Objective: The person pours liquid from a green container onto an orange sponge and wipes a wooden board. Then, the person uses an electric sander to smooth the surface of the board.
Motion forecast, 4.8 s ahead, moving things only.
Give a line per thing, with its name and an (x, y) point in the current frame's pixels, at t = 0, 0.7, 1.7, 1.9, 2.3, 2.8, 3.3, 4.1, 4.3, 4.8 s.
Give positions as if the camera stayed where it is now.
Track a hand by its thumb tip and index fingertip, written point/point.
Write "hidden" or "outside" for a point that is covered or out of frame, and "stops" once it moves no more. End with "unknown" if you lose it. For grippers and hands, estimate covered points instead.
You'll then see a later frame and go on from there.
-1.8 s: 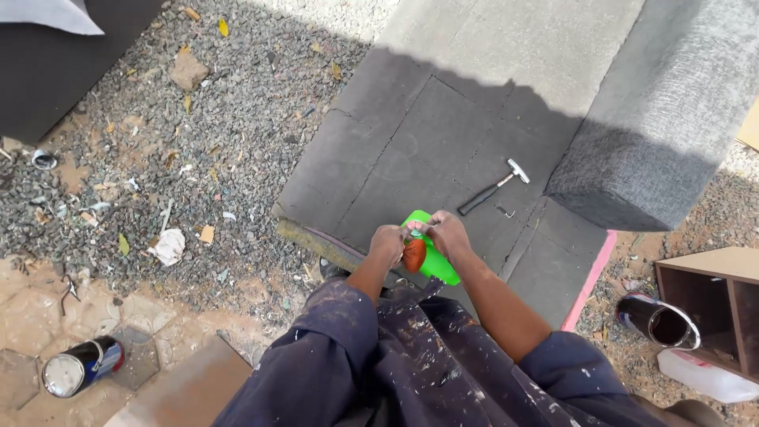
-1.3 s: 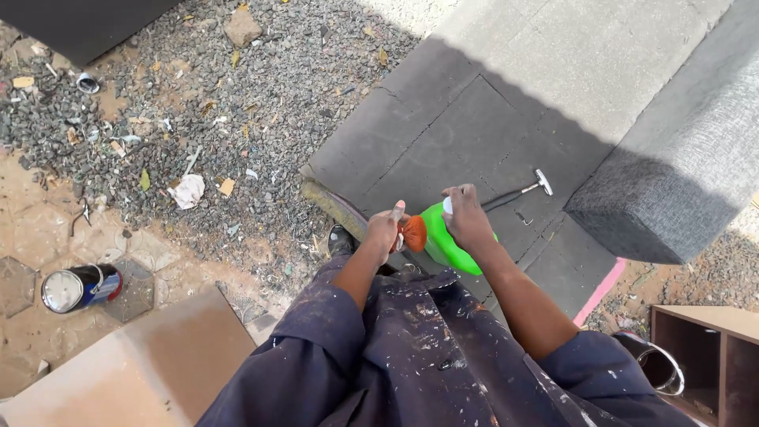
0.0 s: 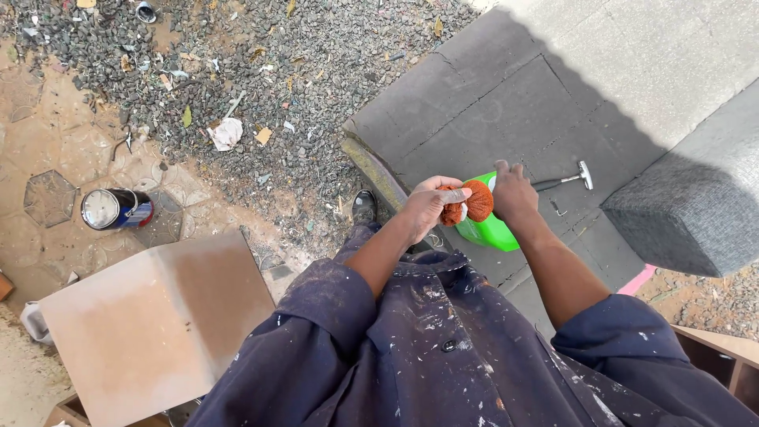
green plastic container: (487, 221) (486, 216) (382, 243) (334, 261) (236, 297) (136, 347) (75, 275) outside outside outside
orange sponge pad: (470, 202) (460, 204) (377, 234) (330, 250) (210, 311) (120, 351) (90, 271) outside outside outside
left hand: (469, 191)/(460, 185) (450, 188)/(450, 189) (368, 211)/(373, 214) (309, 229)/(316, 224) (184, 317)/(209, 302) (125, 353)/(122, 339) (97, 256)/(80, 269) outside outside outside
right hand: (500, 186)/(499, 169) (492, 202)/(502, 173) (363, 231)/(377, 236) (306, 247)/(329, 252) (197, 287)/(227, 290) (91, 334)/(131, 332) (25, 277)/(63, 270) outside outside outside

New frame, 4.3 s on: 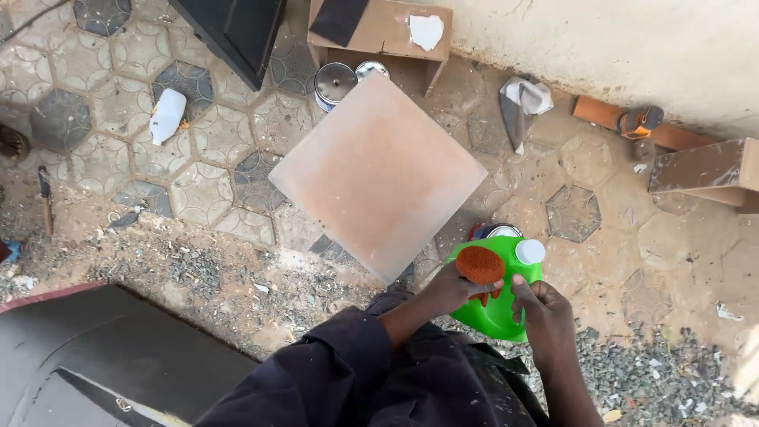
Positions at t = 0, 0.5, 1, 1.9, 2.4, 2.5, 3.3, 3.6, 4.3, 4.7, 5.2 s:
green plastic container: (498, 291) (529, 159) (527, 73) (481, 95) stops
orange sponge pad: (479, 267) (479, 183) (503, 88) (472, 100) (446, 181) (444, 229) (349, 197) (339, 183) (342, 184) (339, 187) (343, 181)
left hand: (501, 285)/(494, 287) (504, 188)/(502, 200) (526, 80)/(528, 92) (483, 93)/(491, 97) (460, 174)/(447, 175) (458, 235)/(458, 232) (377, 250)/(356, 250) (352, 231)/(333, 228) (333, 223)/(318, 219) (355, 241)/(338, 236) (345, 228)/(329, 224)
right hand: (516, 279)/(518, 313) (552, 144)/(555, 163) (531, 69)/(537, 81) (490, 107)/(487, 107) (473, 180)/(463, 177) (456, 248)/(460, 240) (342, 212)/(343, 203) (325, 192)/(329, 181) (330, 199)/(333, 179) (328, 197)/(328, 184) (330, 198)/(333, 178)

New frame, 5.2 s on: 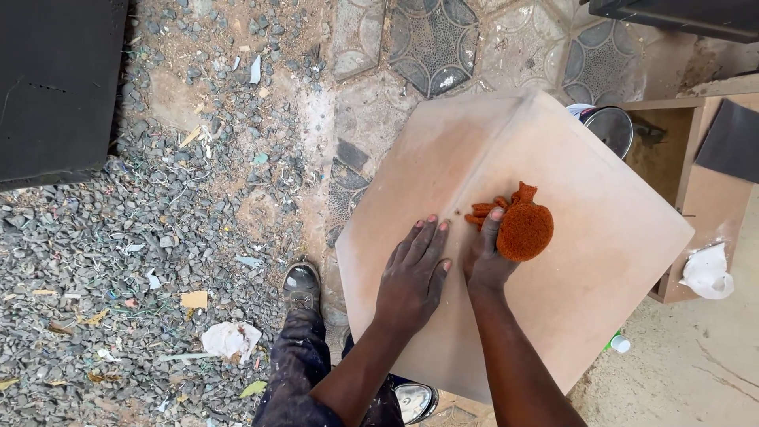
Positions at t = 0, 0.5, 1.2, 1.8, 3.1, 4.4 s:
orange sponge pad: (521, 228) (521, 229) (530, 237) outside outside hidden
left hand: (449, 262)/(444, 225) (460, 226)/(457, 189) (448, 267)/(432, 227) outside (758, 381)/(718, 335) outside
right hand: (483, 206)/(519, 205) (478, 213)/(518, 204) (501, 219)/(492, 213) outside (749, 282)/outside outside

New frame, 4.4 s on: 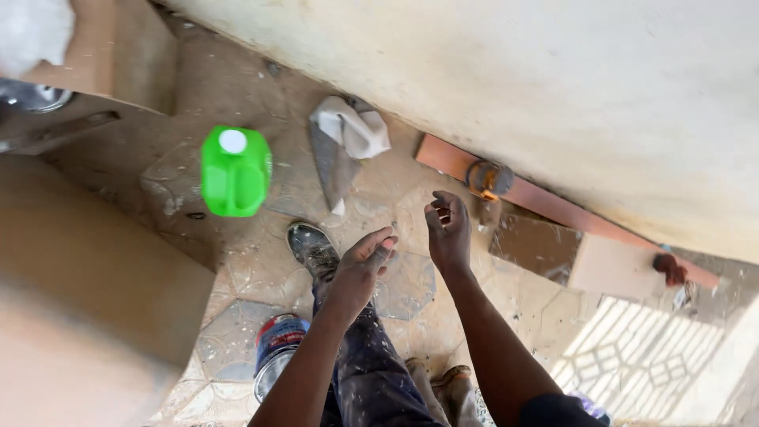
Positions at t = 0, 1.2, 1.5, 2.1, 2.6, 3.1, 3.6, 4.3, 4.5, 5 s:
orange and black electric sander: (487, 183) (463, 194) (382, 268) outside outside outside outside outside outside outside
left hand: (391, 243)/(392, 228) (443, 242)/(436, 235) (399, 292)/(368, 252) outside outside outside outside outside outside outside
right hand: (427, 207)/(436, 195) (467, 202)/(481, 179) (405, 289)/(373, 243) outside outside outside outside outside outside outside

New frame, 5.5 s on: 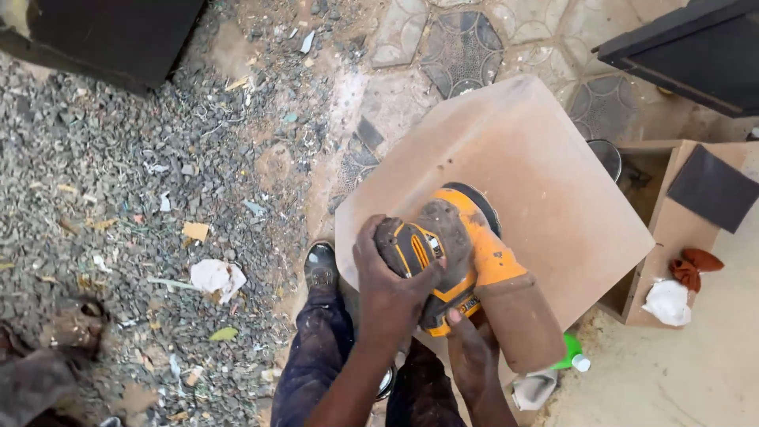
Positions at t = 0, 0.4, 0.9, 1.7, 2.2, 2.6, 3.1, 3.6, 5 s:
wooden board box: (498, 213) (501, 222) (502, 225) (500, 229) (493, 226) stops
orange and black electric sander: (451, 255) (372, 178) (387, 172) (399, 163) (426, 132) (404, 173) (460, 95) (412, 176) (406, 182)
orange and black battery pack: (451, 312) (350, 185) (365, 153) (380, 138) (412, 95) (422, 84) (434, 71) hidden hidden
left hand: (441, 262)/(384, 217) (376, 183)/(345, 125) (382, 184)/(382, 132) (394, 182)/(404, 126) (421, 137)/(437, 85) (395, 187)/(409, 133) (463, 98)/(473, 33) (401, 195)/(417, 141) (395, 200)/(413, 149)
right hand: (452, 308)/(474, 256) (504, 183)/(542, 175) (506, 154)/(540, 149) (508, 154)/(539, 150) (505, 153)/(537, 152) (505, 155)/(538, 152) (508, 149)/(537, 145) (507, 150)/(538, 148) (507, 153)/(538, 152)

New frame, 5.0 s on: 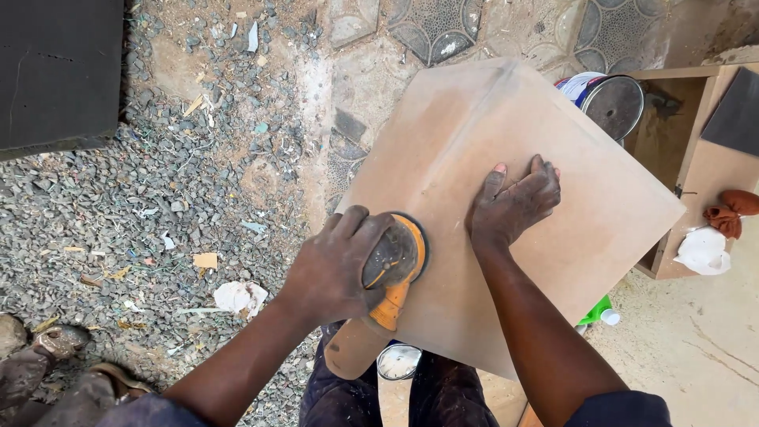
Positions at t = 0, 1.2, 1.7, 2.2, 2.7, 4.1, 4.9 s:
wooden board box: (504, 216) (507, 215) (493, 218) (479, 219) (458, 227) (481, 237) (510, 220)
orange and black electric sander: (389, 263) (382, 253) (441, 196) (337, 290) (280, 290) (243, 318) (371, 290)
orange and black battery pack: hidden hidden hidden hidden (267, 352) (238, 383) (343, 354)
left hand: (379, 289)/(390, 220) (371, 274)/(383, 209) (462, 182)/(455, 125) (349, 305)/(319, 247) (292, 295)/(247, 247) (236, 338)/(173, 282) (377, 302)/(347, 239)
right hand: (503, 167)/(538, 159) (503, 167)/(538, 158) (505, 169)/(536, 159) (503, 167)/(533, 152) (454, 120)/(461, 92) (461, 135)/(467, 98) (508, 217)/(544, 195)

